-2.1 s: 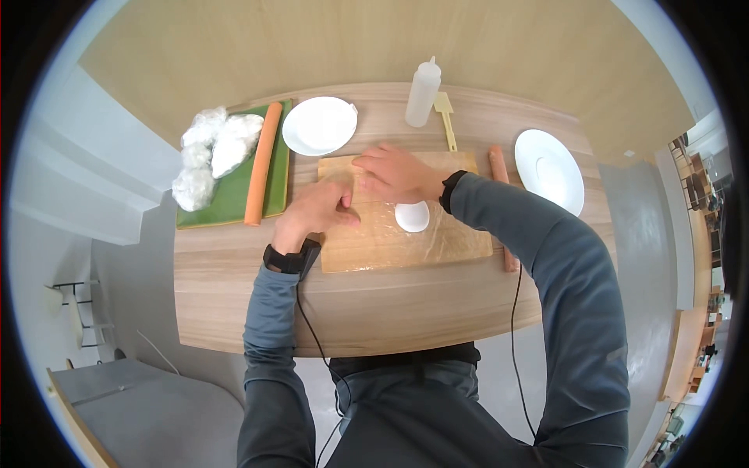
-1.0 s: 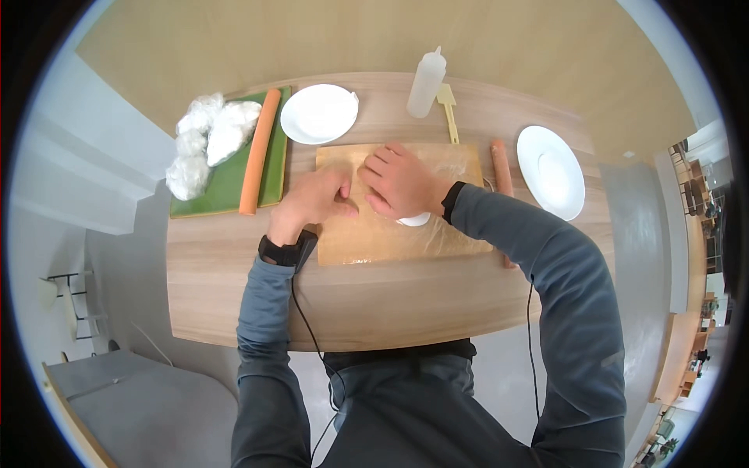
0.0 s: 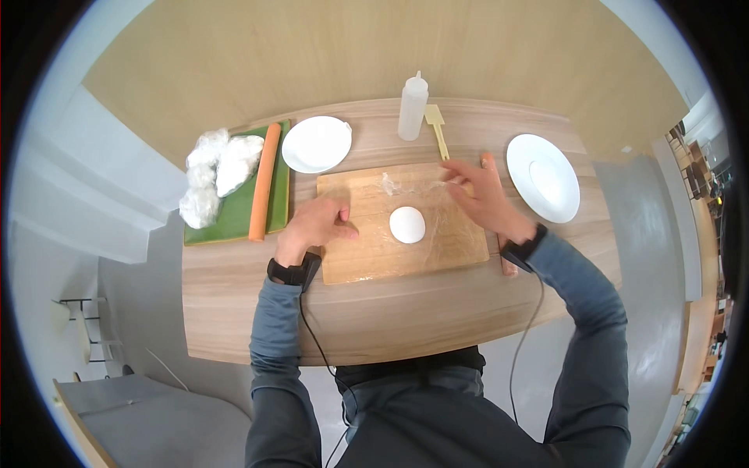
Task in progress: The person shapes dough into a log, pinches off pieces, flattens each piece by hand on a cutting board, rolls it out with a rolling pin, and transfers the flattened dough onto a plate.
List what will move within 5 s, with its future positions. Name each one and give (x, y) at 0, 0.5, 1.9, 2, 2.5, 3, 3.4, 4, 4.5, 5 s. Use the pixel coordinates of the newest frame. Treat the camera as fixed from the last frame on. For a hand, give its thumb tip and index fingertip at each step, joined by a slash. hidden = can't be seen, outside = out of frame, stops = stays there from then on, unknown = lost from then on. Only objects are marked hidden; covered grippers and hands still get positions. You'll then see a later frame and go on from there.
plastic-wrapped rolling pin: (500, 215) (502, 202) (411, 227) (412, 233) (408, 227) (401, 219) (405, 230) (406, 224) (401, 206) (401, 214)
left hand: (355, 235)/(339, 219) (356, 241)/(341, 227) (390, 268)/(375, 204) (391, 280)/(377, 215) (391, 270)/(369, 206) (390, 252)/(364, 190) (393, 278)/(372, 209) (374, 242)/(374, 224) (370, 223)/(372, 182) (367, 239)/(368, 189)
right hand: (450, 189)/(447, 166) (512, 238)/(517, 212) (451, 248)/(441, 199) (453, 258)/(442, 210) (446, 236)/(436, 189) (437, 218)/(426, 176) (440, 234)/(430, 195) (452, 222)/(440, 210) (437, 207)/(424, 168) (437, 226)/(428, 186)

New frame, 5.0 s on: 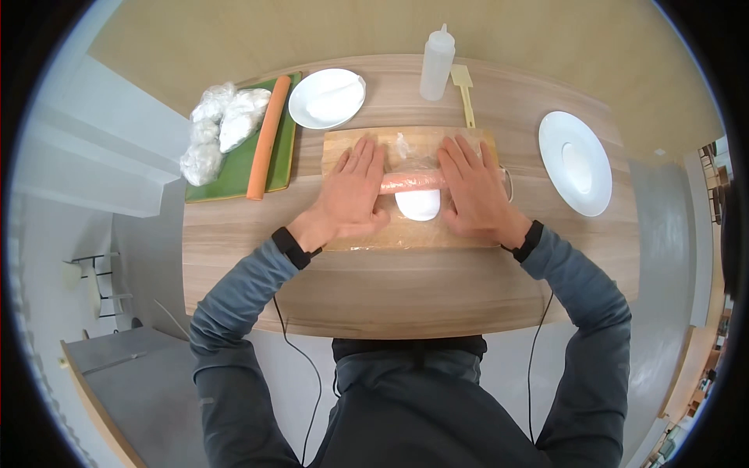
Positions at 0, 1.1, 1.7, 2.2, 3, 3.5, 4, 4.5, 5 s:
plastic-wrapped rolling pin: (413, 181) (418, 193) (416, 189) (419, 204) (418, 198) (418, 215) (417, 211) (417, 173) (417, 185)
left hand: (374, 205)/(379, 150) (374, 230)/(380, 170) (374, 220)/(377, 160) (372, 252)/(376, 187) (374, 237)/(372, 172) (375, 238)/(380, 198) (382, 220)/(385, 199) (381, 184)/(389, 142) (380, 215)/(387, 153)
right hand: (454, 200)/(448, 153) (467, 221)/(463, 169) (471, 211)/(462, 159) (475, 242)/(469, 183) (474, 224)/(465, 167) (473, 231)/(467, 202) (471, 220)/(462, 197) (464, 181)/(450, 158) (466, 211)/(456, 161)

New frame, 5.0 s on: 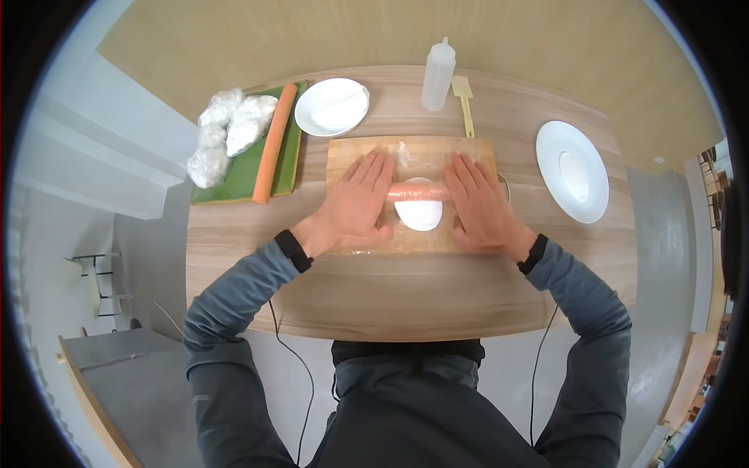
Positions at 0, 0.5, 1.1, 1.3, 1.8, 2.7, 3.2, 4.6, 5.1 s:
plastic-wrapped rolling pin: (418, 192) (416, 193) (418, 195) (417, 178) (417, 192) (417, 193) (417, 201) (417, 195) (422, 226)
left hand: (382, 220)/(390, 160) (386, 229)/(386, 164) (384, 228)/(386, 167) (387, 185)/(380, 136) (383, 218)/(383, 163) (385, 220)/(377, 162) (387, 237)/(379, 174) (383, 221)/(381, 161) (384, 287)/(387, 216)
right hand: (465, 216)/(455, 169) (466, 219)/(457, 166) (470, 223)/(461, 169) (466, 186)/(456, 137) (467, 213)/(459, 162) (451, 218)/(461, 159) (448, 243)/(462, 175) (443, 226)/(462, 160) (451, 291)/(470, 217)

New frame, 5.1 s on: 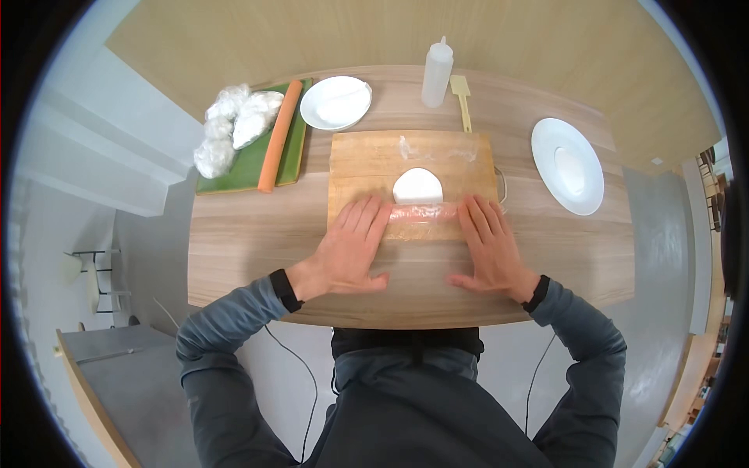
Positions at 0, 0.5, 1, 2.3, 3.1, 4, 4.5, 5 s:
plastic-wrapped rolling pin: (421, 213) (418, 194) (415, 168) (517, 174) (515, 184) stops
flat white dough disc: (418, 191) (418, 195) (418, 196) (415, 193) (407, 198) (555, 147) (562, 168) (571, 169)
left hand: (384, 272)/(388, 203) (384, 227)/(382, 166) (388, 164)/(374, 120) (362, 175)/(356, 171) (364, 183)/(356, 171) (362, 180)/(354, 169) (362, 183)/(355, 172) (344, 113)/(348, 92)
right hand: (450, 276)/(467, 205) (448, 237)/(462, 169) (439, 158)/(449, 120) (518, 224)/(525, 200) (425, 200)/(408, 169) (563, 147)/(568, 129) (573, 168)/(582, 149) (530, 197)/(525, 170)

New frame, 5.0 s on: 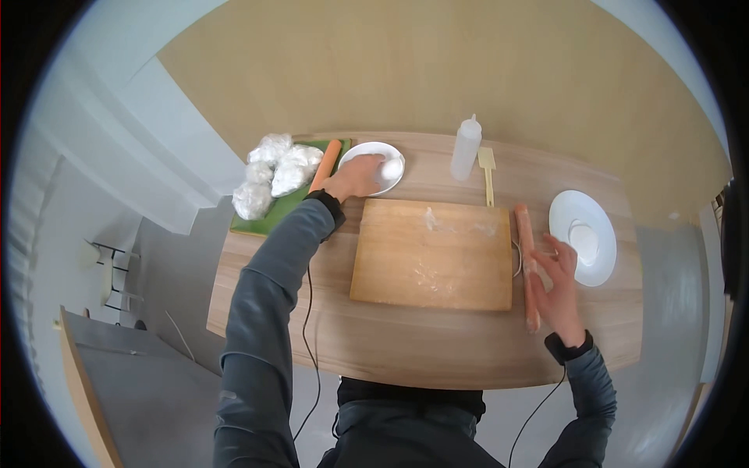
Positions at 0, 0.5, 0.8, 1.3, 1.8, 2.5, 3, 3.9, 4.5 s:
white dough log: (385, 170) (425, 221) (425, 274) (452, 307) (434, 293) (429, 306) (431, 301) (384, 162) (371, 178)
small white dough piece: hidden hidden hidden hidden hidden (456, 287) (459, 297) (513, 310) (478, 249)
left hand: (379, 180)/(385, 160) (414, 235)/(423, 212) (434, 296)/(432, 282) (434, 310)/(439, 291) (436, 302)/(430, 295) (434, 308)/(422, 301) (438, 299)/(426, 292) (388, 170)/(382, 153) (447, 226)/(452, 181)
right hand: (541, 275)/(539, 250) (491, 289)/(487, 255) (446, 280)/(444, 262) (449, 318)/(451, 310) (446, 300)/(447, 284) (471, 277)/(473, 279) (441, 306)/(444, 291) (524, 268)/(512, 256) (523, 231)/(483, 211)

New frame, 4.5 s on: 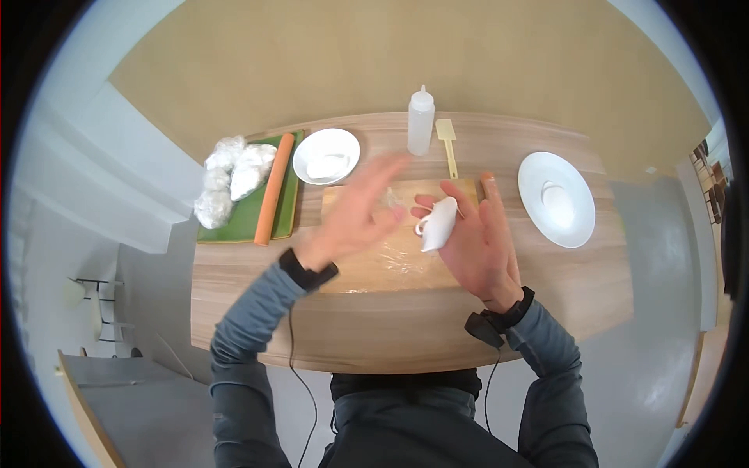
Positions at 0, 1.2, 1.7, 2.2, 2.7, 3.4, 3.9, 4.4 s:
small white dough piece: (439, 223) (391, 200) (350, 221) (393, 218) (420, 225) hidden hidden hidden
left hand: (403, 203)/(403, 156) (294, 177)/(358, 142) (376, 209)/(380, 179) (281, 190)/(360, 148) (361, 252)/(358, 202) (358, 272)/(353, 203) (357, 272)/(353, 203) unknown
right hand: (485, 198)/(440, 182) (413, 173)/(382, 186) (437, 214)/(413, 137) (358, 216)/(364, 190) (411, 235)/(408, 218) (377, 268)/(372, 213) (367, 271)/(368, 211) (361, 249)/(365, 193)

